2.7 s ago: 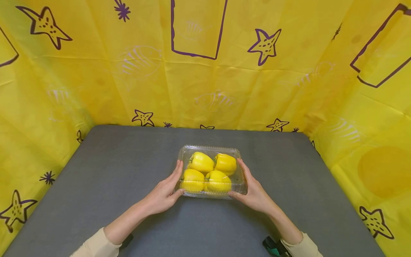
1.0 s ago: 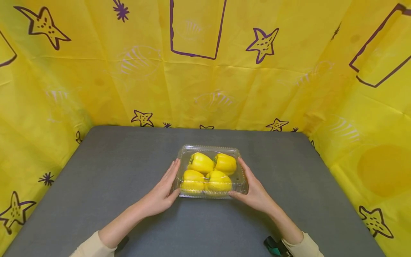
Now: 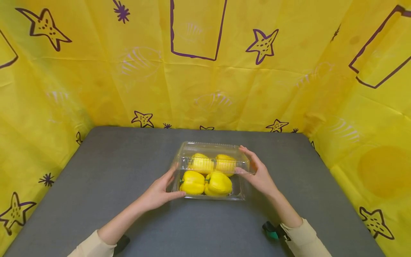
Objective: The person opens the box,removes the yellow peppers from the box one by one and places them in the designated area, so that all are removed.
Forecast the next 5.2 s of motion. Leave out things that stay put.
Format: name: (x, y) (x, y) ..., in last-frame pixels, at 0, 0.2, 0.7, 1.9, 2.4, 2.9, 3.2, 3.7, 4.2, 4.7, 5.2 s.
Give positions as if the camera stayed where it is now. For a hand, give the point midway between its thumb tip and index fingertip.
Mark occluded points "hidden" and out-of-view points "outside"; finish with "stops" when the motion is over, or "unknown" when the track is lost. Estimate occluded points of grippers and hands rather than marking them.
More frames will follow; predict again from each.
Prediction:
right hand: (237, 161) (238, 154) (240, 144) (236, 131) (234, 134) (233, 137) (233, 140) (233, 146) (236, 146) (242, 146) (233, 161)

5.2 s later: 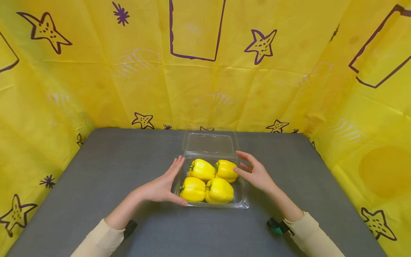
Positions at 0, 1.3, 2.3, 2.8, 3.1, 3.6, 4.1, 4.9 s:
yellow bell pepper: (227, 170) (227, 170) (227, 169) (227, 169) (227, 169) (228, 168) (229, 166) (236, 157)
right hand: (233, 161) (226, 172) (224, 171) (225, 171) (225, 172) (227, 171) (229, 168) (240, 158)

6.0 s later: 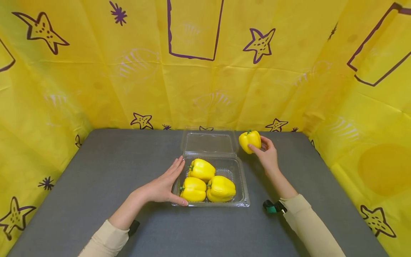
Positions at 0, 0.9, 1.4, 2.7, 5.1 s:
right hand: (253, 141) (251, 140) (250, 140) (247, 139) (236, 155)

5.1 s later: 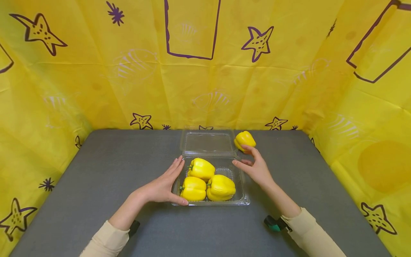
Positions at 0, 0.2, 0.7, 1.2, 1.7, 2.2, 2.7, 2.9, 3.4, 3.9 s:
yellow bell pepper: (221, 188) (221, 188) (221, 188) (221, 188) (221, 188) (221, 188) (222, 187) (222, 186) (223, 183) (227, 174)
right hand: (236, 154) (234, 158) (226, 173) (221, 183) (218, 187) (218, 187) (218, 188) (218, 187) (221, 183) (229, 173)

